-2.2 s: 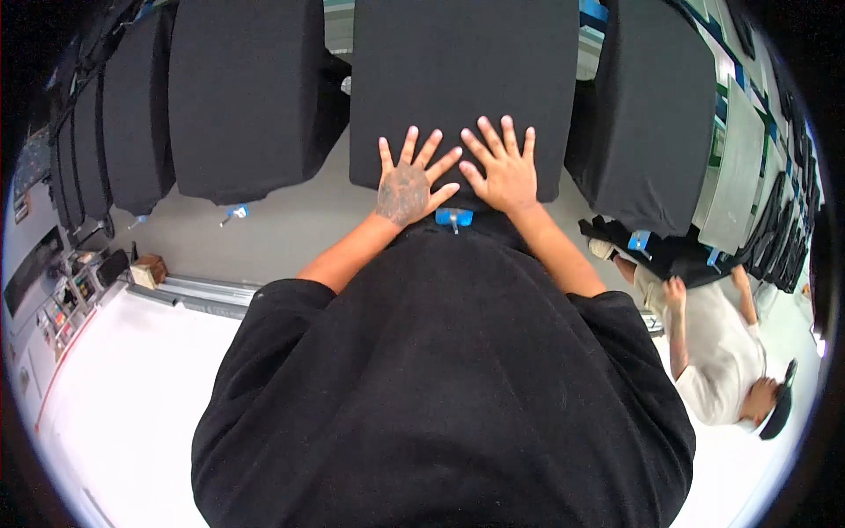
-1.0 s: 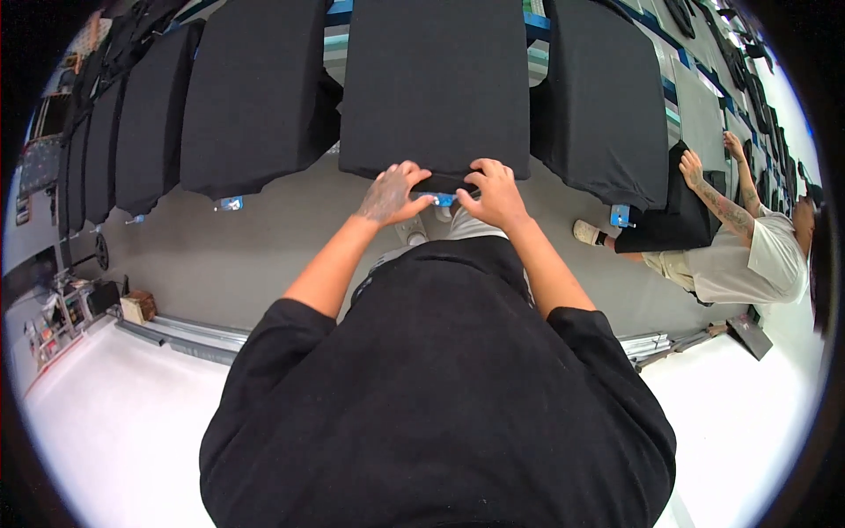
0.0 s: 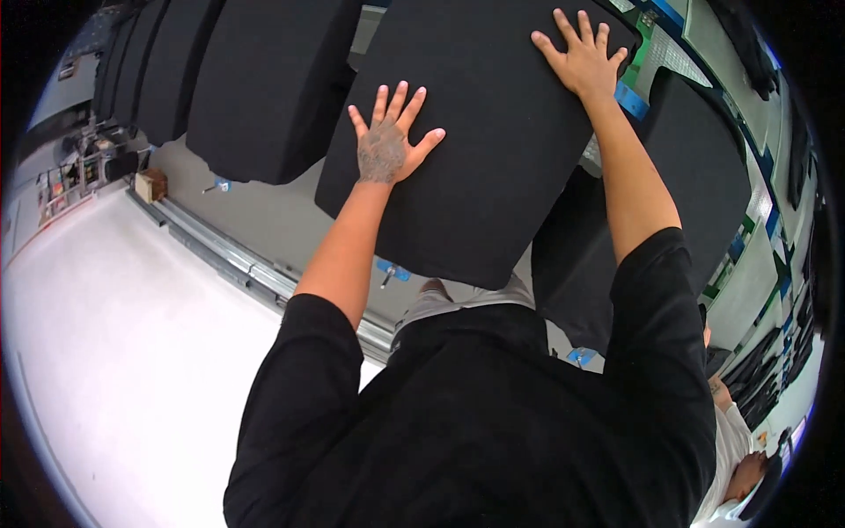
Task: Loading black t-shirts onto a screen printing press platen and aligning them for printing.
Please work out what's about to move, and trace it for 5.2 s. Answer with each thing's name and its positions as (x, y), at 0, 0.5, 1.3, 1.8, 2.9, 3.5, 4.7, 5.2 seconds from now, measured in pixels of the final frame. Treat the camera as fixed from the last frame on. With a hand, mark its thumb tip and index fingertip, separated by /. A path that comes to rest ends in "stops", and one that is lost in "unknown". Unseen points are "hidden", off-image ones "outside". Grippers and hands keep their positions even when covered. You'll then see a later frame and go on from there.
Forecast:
black t-shirt: (693, 185) (693, 185) (693, 185) (693, 185) (658, 246) (645, 245) (640, 249) (640, 236)
left hand: (445, 135)/(425, 90) (387, 254)/(366, 222) (404, 299)/(398, 286) (475, 321)/(467, 304) (530, 257)/(526, 264) (517, 253)/(514, 251) (512, 274)/(511, 268) (506, 274)/(506, 271)
right hand: (541, 47)/(564, 15) (418, 296)/(413, 261) (528, 359)/(533, 354) (571, 360)/(570, 359) (648, 339)/(630, 324) (648, 334)/(640, 327) (641, 350)/(635, 341) (632, 348)/(624, 343)

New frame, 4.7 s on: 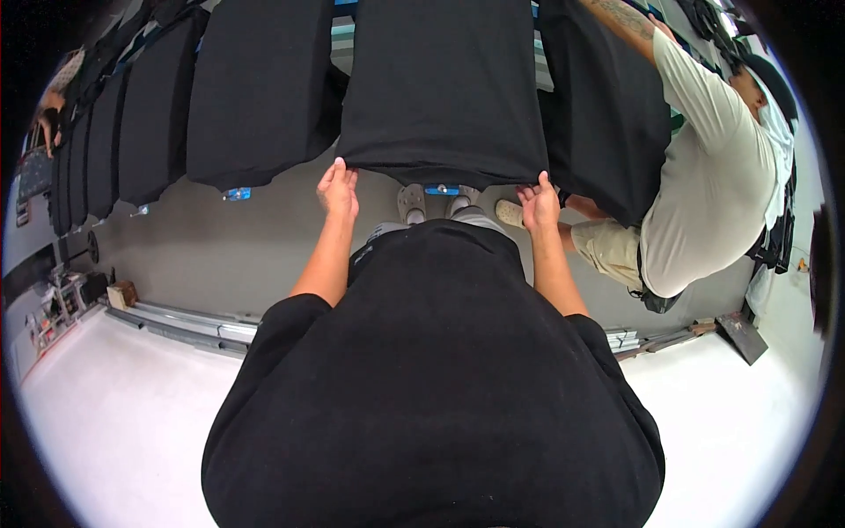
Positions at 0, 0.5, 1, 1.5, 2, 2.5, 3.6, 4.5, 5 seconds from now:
black t-shirt: (444, 77) (445, 72) (443, 57) (446, 60) (446, 45) (445, 58) (450, 64) (449, 69) (449, 72)
left hand: (339, 160)/(342, 159) (341, 167)/(347, 169) (324, 119)/(325, 119) outside outside outside (348, 143)/(352, 153) (343, 148)/(349, 146) (348, 149)/(361, 154)
right hand: (545, 172)/(533, 170) (537, 179)/(526, 182) (538, 138)/(545, 136) (531, 1)/(533, 10) outside outside (547, 151)/(527, 163) (547, 162)/(536, 164) (540, 162)/(529, 163)

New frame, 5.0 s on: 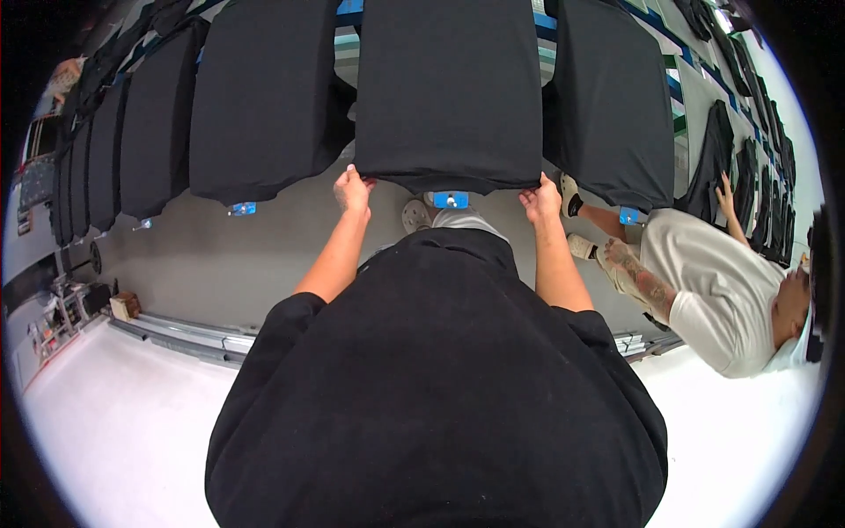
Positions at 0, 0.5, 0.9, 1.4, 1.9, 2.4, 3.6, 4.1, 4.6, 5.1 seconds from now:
black t-shirt: (449, 82) (448, 76) (446, 75) (443, 74) (447, 69) (443, 58) (449, 91) (448, 78) (449, 80) (451, 86)
left hand: (350, 163)/(362, 168) (374, 110)/(356, 106) (366, 114)/(368, 111) (364, 94)/(371, 97) outside/(359, 11) outside (342, 153)/(349, 168) (350, 155)/(354, 163) (341, 165)/(342, 165) (347, 169)/(352, 170)
right hand: (543, 171)/(531, 173) (532, 114)/(532, 117) (526, 115)/(519, 114) (523, 100)/(514, 105) (536, 29)/(532, 38) outside (548, 163)/(531, 168) (540, 164)/(527, 172) (550, 173)/(541, 171) (544, 178)/(533, 176)

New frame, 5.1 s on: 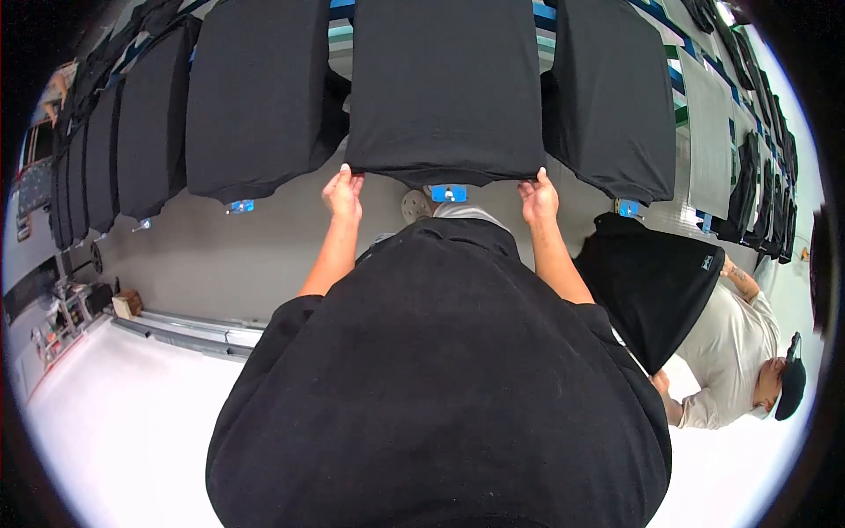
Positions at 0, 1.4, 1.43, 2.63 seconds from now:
black t-shirt: (446, 79) (443, 60) (443, 59) (444, 37)
left hand: (343, 165)/(348, 166) (367, 102)/(369, 98) (367, 103)/(369, 99) (432, 14)/outside
right hand: (542, 170)/(532, 167) (521, 99)/(513, 103) (522, 100)/(512, 106) (452, 6)/outside

